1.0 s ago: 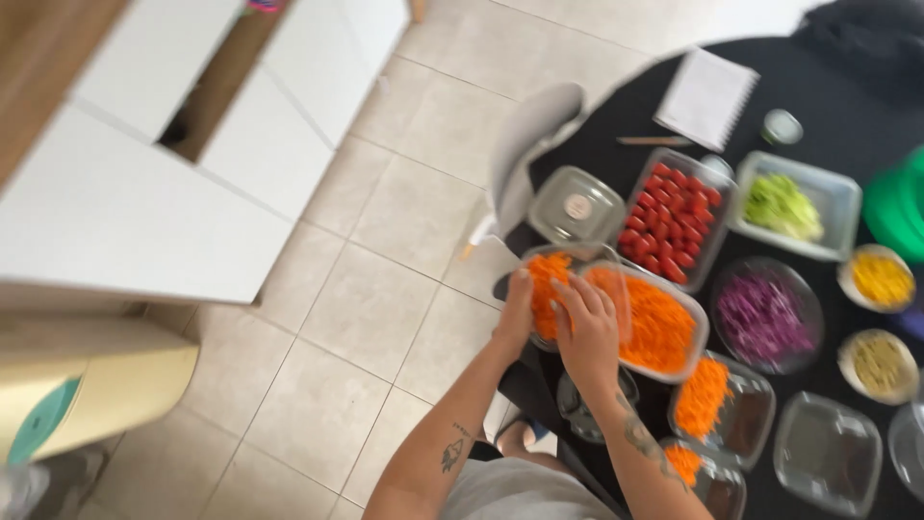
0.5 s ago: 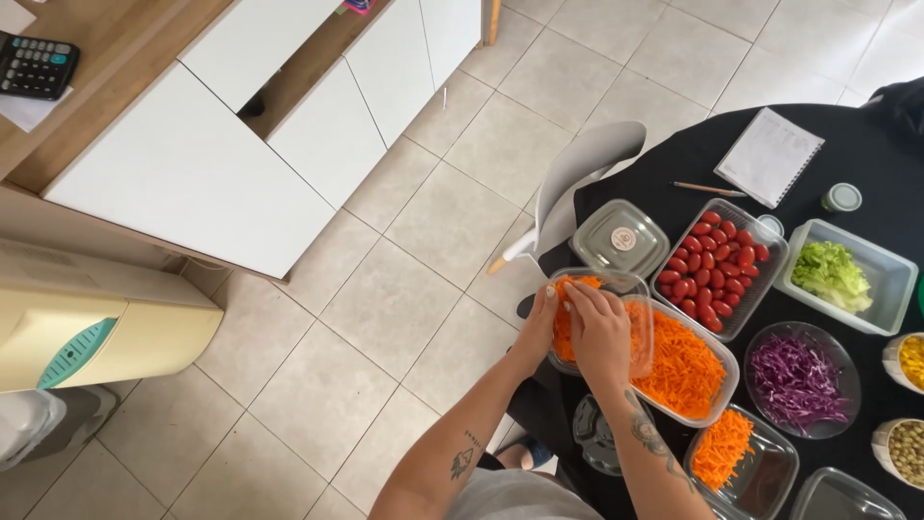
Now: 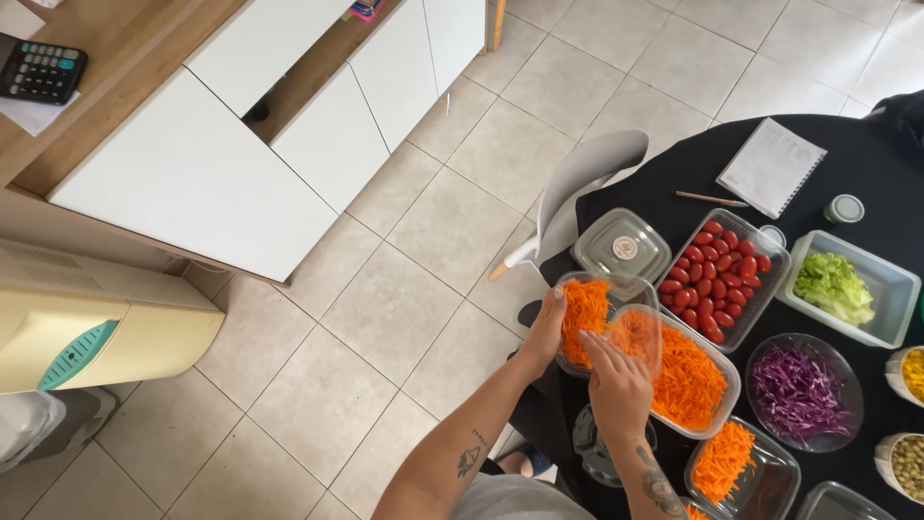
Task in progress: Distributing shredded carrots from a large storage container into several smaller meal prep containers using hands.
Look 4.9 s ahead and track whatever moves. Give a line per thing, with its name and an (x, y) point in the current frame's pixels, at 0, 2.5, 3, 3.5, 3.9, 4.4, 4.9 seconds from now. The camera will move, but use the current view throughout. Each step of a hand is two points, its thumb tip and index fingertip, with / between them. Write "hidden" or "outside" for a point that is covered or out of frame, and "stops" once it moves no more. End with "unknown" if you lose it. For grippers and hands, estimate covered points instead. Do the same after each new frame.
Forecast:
clear plastic meal prep container with shredded carrots: (608, 325) (484, 97) (502, 109) (589, 266) (635, 329) (634, 309) (700, 345)
left hand: (558, 286)/(566, 280) (452, 72)/(478, 96) (473, 79)/(497, 103) (555, 219)/(586, 232) (601, 271)/(620, 290) (605, 257)/(625, 260) (695, 295)/(681, 302)

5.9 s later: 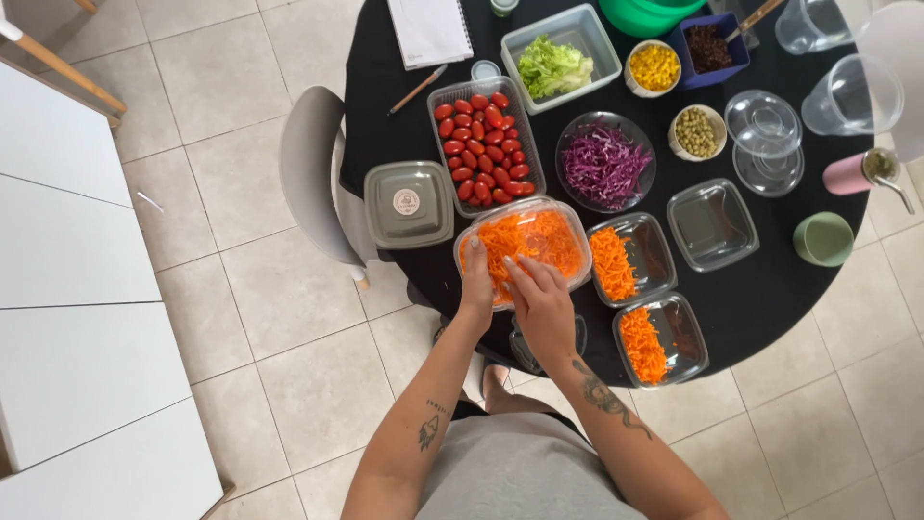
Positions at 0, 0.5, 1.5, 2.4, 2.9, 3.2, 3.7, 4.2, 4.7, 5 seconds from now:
clear plastic meal prep container with shredded carrots: (521, 253) (517, 255) (516, 264) (516, 264) (492, 258) (446, 248) (445, 248) (462, 248) (512, 249) (528, 247)
pinch of shredded carrots: hidden hidden hidden hidden hidden hidden hidden (544, 260) (567, 247) (506, 258)
left hand: (478, 233)/(482, 228) (478, 230)/(483, 223) (471, 240)/(480, 224) (465, 239)/(478, 224) (440, 238)/(449, 222) (392, 238)/(402, 223) (390, 236)/(396, 225) (409, 232)/(418, 217) (461, 223)/(472, 212) (483, 221)/(491, 211)
right hand: (509, 283)/(506, 261) (480, 315)/(487, 267) (495, 287)/(488, 255) (515, 329)/(493, 293) (559, 257)/(539, 232) (509, 286)/(523, 240) (532, 279)/(546, 253) (545, 270)/(542, 254) (555, 258)/(551, 237) (502, 270)/(499, 243)

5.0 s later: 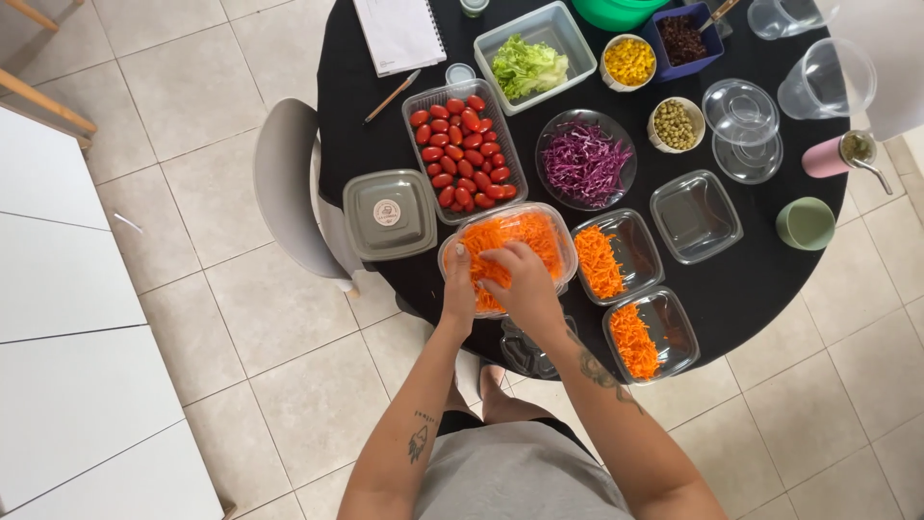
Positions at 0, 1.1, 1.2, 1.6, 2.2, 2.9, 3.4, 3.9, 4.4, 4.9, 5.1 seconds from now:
clear plastic meal prep container with shredded carrots: (510, 260) (484, 262) (466, 260) (421, 260) (460, 266) (504, 269) (500, 266) (503, 267) (491, 269) (477, 264) (458, 263)
left hand: (461, 237)/(470, 224) (428, 240)/(439, 225) (406, 244)/(418, 228) (360, 256)/(370, 242) (401, 247)/(415, 231) (448, 250)/(461, 232) (445, 243)/(461, 227) (450, 249)/(463, 230) (435, 250)/(447, 233) (421, 249)/(437, 231) (400, 249)/(413, 234)
right hand: (485, 282)/(481, 255) (536, 259)/(531, 241) (549, 250)/(548, 237) (515, 286)/(521, 251) (543, 265)/(542, 248) (477, 270)/(470, 237) (492, 300)/(467, 272) (486, 281)/(468, 260) (484, 311)/(463, 295) (509, 288)/(503, 265) (541, 265)/(540, 246)

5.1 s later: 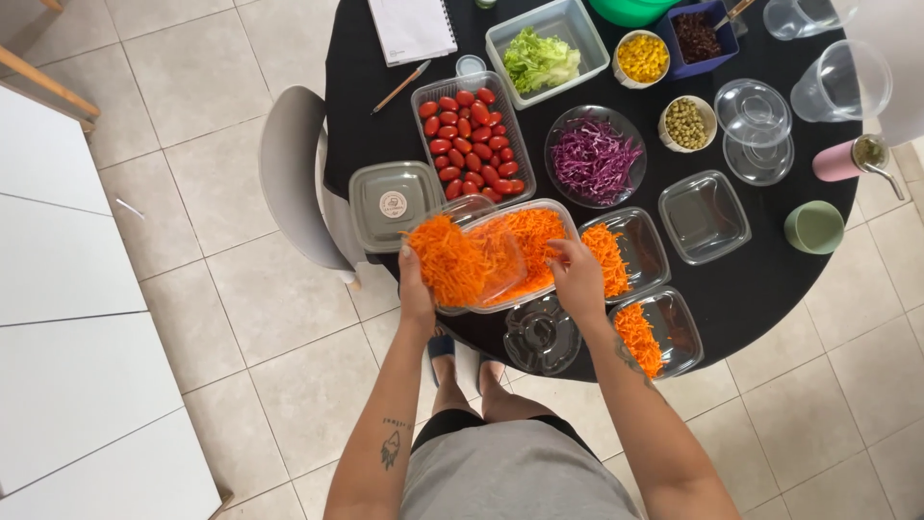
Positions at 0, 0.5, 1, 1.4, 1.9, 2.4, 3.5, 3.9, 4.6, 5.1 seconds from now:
clear plastic meal prep container with shredded carrots: (463, 256) (535, 269) (752, 311) (747, 296) stops
left hand: (409, 238)/(421, 224) (523, 240)/(516, 221) (760, 293)/(736, 288) (783, 305)/(735, 291) (753, 312)/(758, 284) (758, 310)/(761, 296) (728, 288)/(743, 288) (729, 288)/(743, 290) (742, 304)/(763, 291) (769, 273)/(761, 267)
right hand: (548, 259)/(548, 241) (611, 265)/(615, 249) (839, 314)/(846, 294) (826, 290)/(828, 276) (765, 305)/(765, 279) (763, 342)/(768, 318) (750, 338)/(765, 300) (755, 339)/(769, 301) (767, 350)/(770, 326) (766, 350)/(771, 324)

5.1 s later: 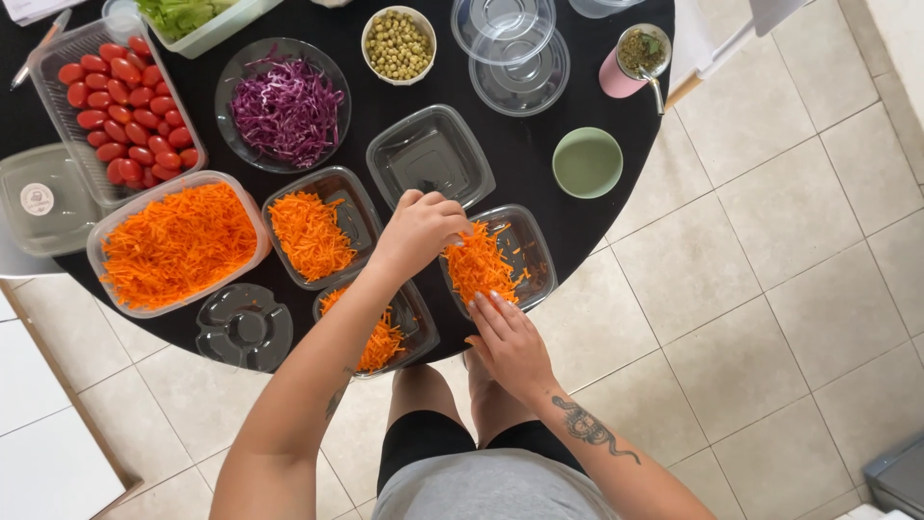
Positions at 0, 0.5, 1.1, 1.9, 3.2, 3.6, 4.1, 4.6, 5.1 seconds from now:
pinch of shredded carrots: hidden hidden hidden hidden hidden hidden (158, 214) (187, 213) (261, 218)
left hand: (467, 239)/(460, 232) (448, 257)/(441, 245) (474, 293)/(467, 283) (480, 312)/(476, 300) (106, 426)/(108, 436) (37, 400)/(41, 409) (37, 372)/(38, 379) (68, 288)/(68, 292) (265, 219)/(270, 200)
right hand: (468, 337)/(469, 305) (493, 258)/(485, 234) (499, 299)/(481, 294) (506, 294)/(501, 279) (151, 258)/(123, 211) (154, 224)/(168, 189) (158, 216)/(152, 204) (174, 225)/(189, 203) (257, 229)/(268, 206)

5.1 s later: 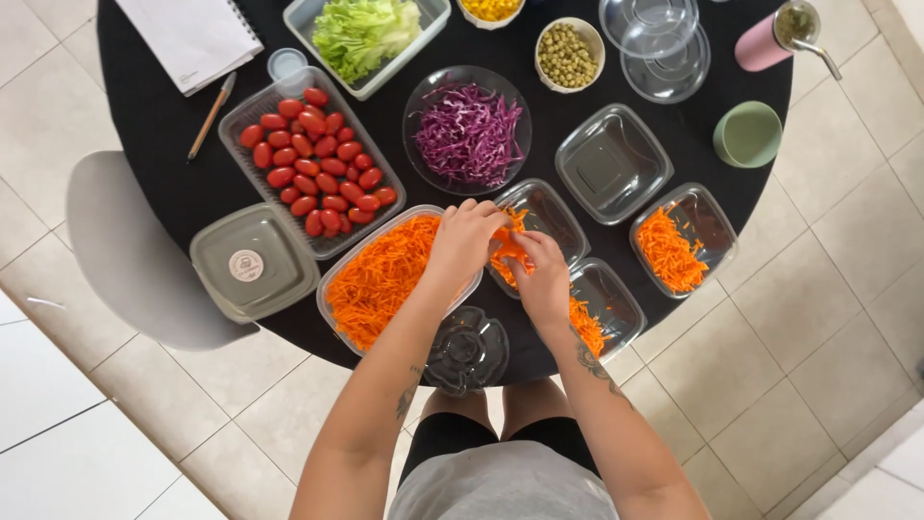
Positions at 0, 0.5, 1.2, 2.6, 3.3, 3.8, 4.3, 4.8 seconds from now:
left hand: (497, 245)/(503, 226) (504, 240)/(506, 230) (471, 227)/(474, 218) (481, 247)/(490, 230) (522, 241)/(513, 232) (518, 245)/(505, 243) (525, 234)/(512, 237) (364, 264)/(363, 263)
right hand: (507, 256)/(514, 232) (506, 269)/(503, 253) (526, 287)/(517, 269) (499, 256)/(492, 235) (530, 276)/(523, 263) (523, 283)/(513, 271) (532, 284)/(525, 275) (466, 290)/(444, 269)

